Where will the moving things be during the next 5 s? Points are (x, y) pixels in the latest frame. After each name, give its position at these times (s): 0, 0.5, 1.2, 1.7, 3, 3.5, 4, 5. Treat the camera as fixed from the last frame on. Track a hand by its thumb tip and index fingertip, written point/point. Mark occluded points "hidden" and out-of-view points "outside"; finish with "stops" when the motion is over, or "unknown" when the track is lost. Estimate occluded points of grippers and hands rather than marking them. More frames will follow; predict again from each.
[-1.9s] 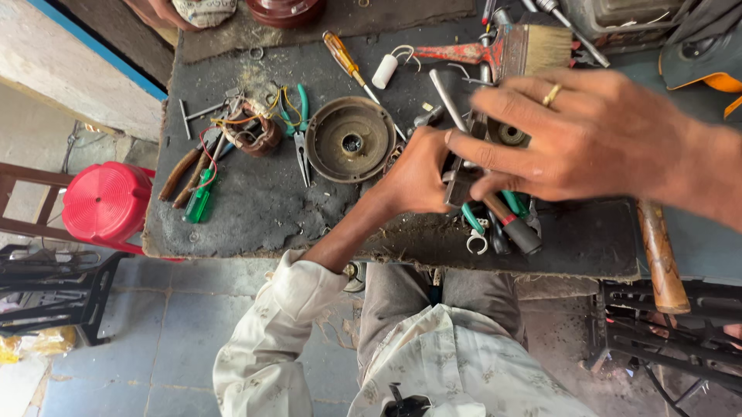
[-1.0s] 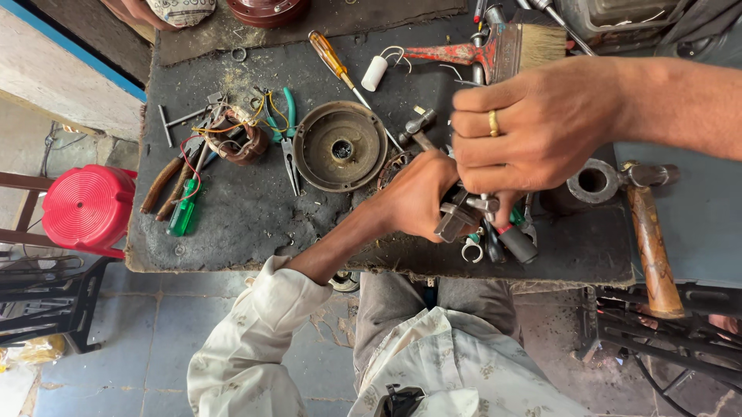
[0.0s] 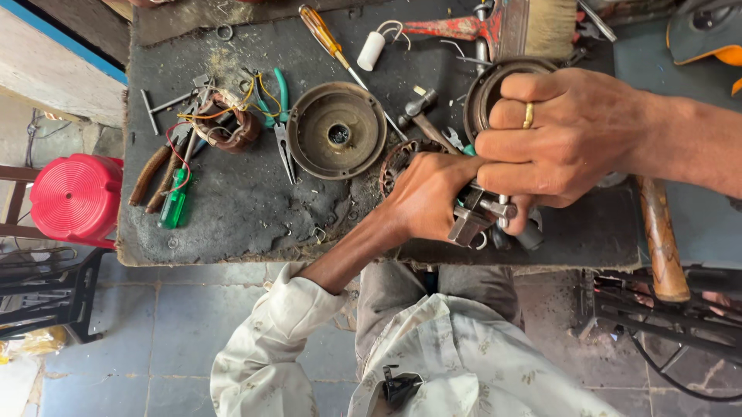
metal bearing puller with T-handle: (478, 211) (483, 209) (505, 210) (449, 182) (462, 208) (465, 225) (463, 221) (468, 214)
fan motor stator with copper windings: (412, 173) (410, 177) (418, 172) (394, 176) (398, 176) (405, 174) (404, 168) (407, 181)
left hand: (486, 226)/(488, 180) (494, 219)/(491, 176) (505, 208)/(505, 167) (473, 189)/(460, 164) (473, 221)/(507, 190) (486, 237)/(519, 218) (463, 237)/(499, 187) (480, 225)/(489, 192)
right hand: (495, 219)/(513, 171) (496, 205)/(527, 185) (526, 221)/(544, 235) (543, 211)/(541, 190) (495, 185)/(461, 160) (469, 195)/(470, 170) (487, 218)/(487, 157) (476, 208)/(505, 164)

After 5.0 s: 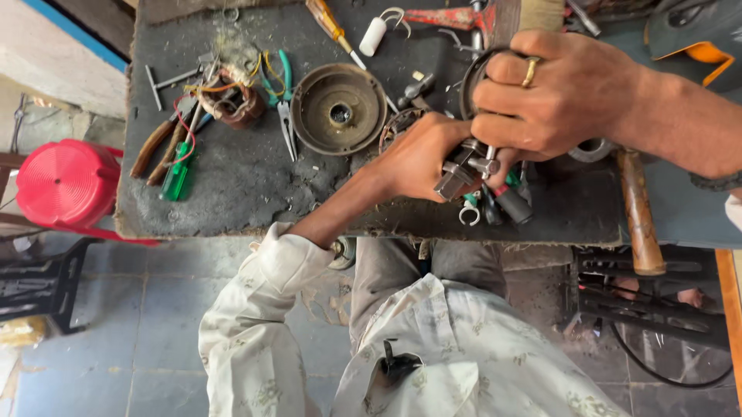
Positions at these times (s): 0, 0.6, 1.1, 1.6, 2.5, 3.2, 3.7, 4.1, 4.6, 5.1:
metal bearing puller with T-handle: (467, 168) (468, 169) (481, 159) (483, 172) (483, 167) (484, 165) (495, 168) (507, 168) (506, 159) (453, 118)
fan motor stator with copper windings: (409, 139) (412, 154) (412, 129) (418, 127) (413, 134) (415, 134) (417, 132) (420, 139) (421, 135) hidden
left hand: (479, 180)/(487, 149) (433, 142)/(468, 107) (497, 186)/(494, 157) (458, 231)/(510, 152) (474, 178)/(483, 144) (487, 182)/(495, 128) (490, 184)/(490, 145) (492, 180)/(502, 128) (495, 176)/(499, 121) (477, 141)/(473, 110)
right hand: (475, 159)/(503, 114) (489, 173)/(516, 123) (495, 176)/(514, 126) (510, 176)/(522, 126) (507, 177)/(521, 122) (497, 146)/(526, 108) (510, 153)/(537, 119) (526, 178)/(568, 140) (511, 176)/(557, 122) (466, 118)/(490, 75)

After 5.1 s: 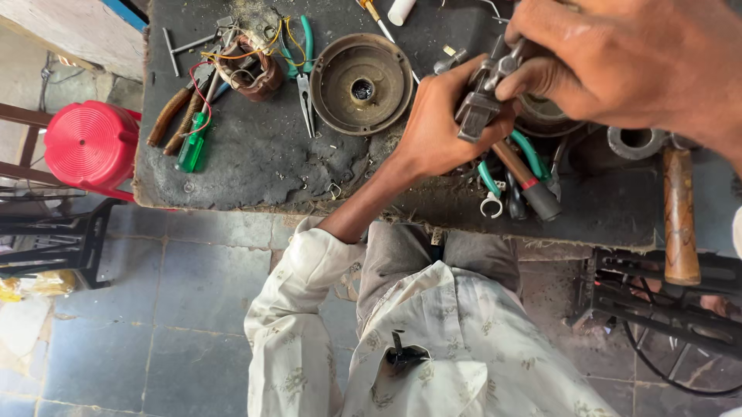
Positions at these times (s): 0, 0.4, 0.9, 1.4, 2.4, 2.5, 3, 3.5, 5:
metal bearing puller with T-handle: (487, 95) (481, 108) (478, 112) (495, 107) (491, 114) (487, 102) (492, 114) (497, 93) (504, 109)
left hand: (510, 123)/(510, 89) (521, 131)/(516, 75) (523, 130)/(512, 90) (529, 148)/(532, 95) (509, 140)/(509, 113) (507, 140)/(505, 109) (510, 150)/(519, 117) (532, 124)/(524, 78) (511, 92)/(512, 74)
right hand: (503, 95)/(536, 48) (496, 103)/(522, 34) (507, 121)/(523, 56) (513, 114)/(545, 52) (504, 156)/(485, 146) (506, 156)/(490, 147) (541, 141)/(582, 89) (504, 102)/(521, 27) (527, 103)/(542, 54)

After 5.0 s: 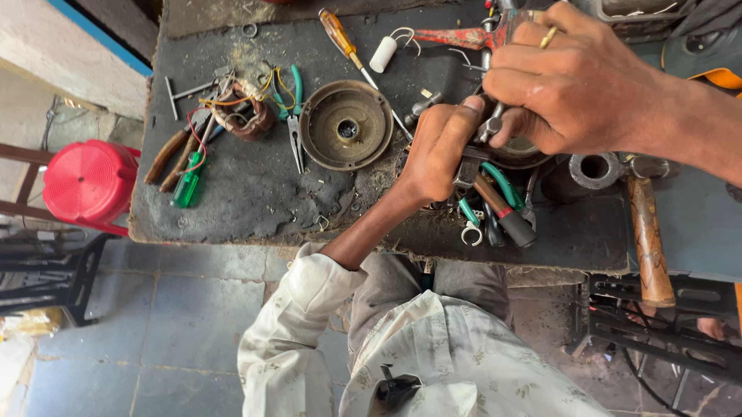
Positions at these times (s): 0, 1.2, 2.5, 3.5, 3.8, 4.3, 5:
metal bearing puller with T-handle: (478, 145) (499, 158) (456, 148) (483, 193) (475, 233) (479, 235) (490, 234)
left hand: (481, 130)/(482, 115) (504, 148)/(500, 110) (457, 108)/(465, 149) (504, 179)/(512, 208) (495, 224)/(511, 234) (496, 222)/(502, 223) (517, 211)/(533, 229)
right hand: (498, 139)/(506, 98) (511, 152)/(548, 134) (571, 142)/(559, 132) (506, 198)/(474, 141) (521, 253)/(493, 179) (513, 239)/(507, 168) (504, 267)/(510, 189)

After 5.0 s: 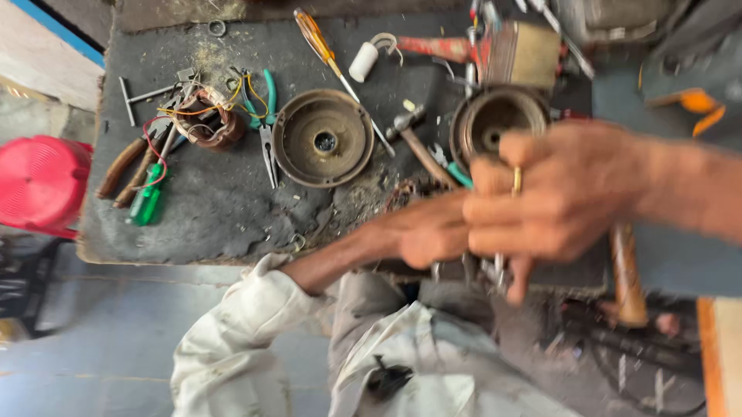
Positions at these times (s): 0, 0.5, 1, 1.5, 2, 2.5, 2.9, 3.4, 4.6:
metal bearing puller with T-handle: (478, 266) (443, 222) (454, 134) (485, 92) (530, 110) (525, 125) (494, 117) (441, 141) (417, 142)
fan motor stator with copper windings: (417, 211) (417, 227) (403, 193) (416, 169) (429, 166) (427, 165) (426, 184) (413, 190) (411, 183)
left hand: (503, 240)/(518, 256) (401, 192)/(444, 188) (481, 152)/(448, 130) (495, 118)/(472, 83) (519, 132)/(506, 98) (520, 139)/(511, 100) (503, 153)/(505, 127) (461, 177)/(481, 131) (450, 157)/(420, 138)
right hand: (494, 309)/(500, 229) (473, 233)/(485, 163) (458, 149)/(479, 102) (488, 74)/(506, 81) (548, 99)/(575, 122) (534, 100)/(552, 127) (561, 154)/(557, 102) (467, 169)/(439, 115) (430, 154)/(473, 115)

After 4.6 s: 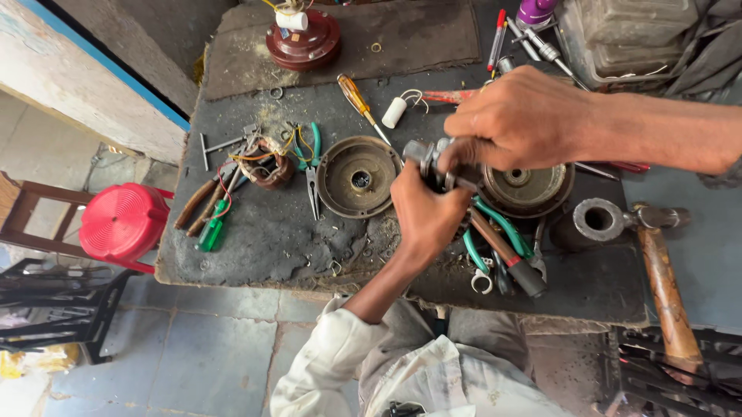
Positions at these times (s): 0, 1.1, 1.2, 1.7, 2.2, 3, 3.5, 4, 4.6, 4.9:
metal bearing puller with T-handle: (438, 166) (559, 166) (561, 168) (517, 156) (480, 165) (477, 195) (475, 189) (489, 191) (468, 193) (472, 175)
fan motor stator with copper windings: (435, 203) (463, 202) (465, 201) (446, 193) (443, 222) (448, 229) (445, 218) (444, 204) (444, 215) (454, 209)
left hand: (469, 178)/(441, 164) (559, 183)/(535, 150) (558, 187)/(537, 155) (518, 187)/(508, 133) (501, 186)/(492, 145) (495, 219)/(493, 196) (495, 215)/(499, 167) (511, 218)/(509, 163) (429, 172)/(431, 138) (364, 78)/(336, 64)
right hand: (449, 172)/(486, 140) (582, 153)/(591, 179) (581, 154)/(595, 186) (532, 170)/(554, 200) (559, 214)/(533, 154) (498, 197)/(490, 148) (498, 194)/(498, 141) (511, 199)/(530, 157) (504, 185)/(528, 139) (499, 164)/(528, 129)

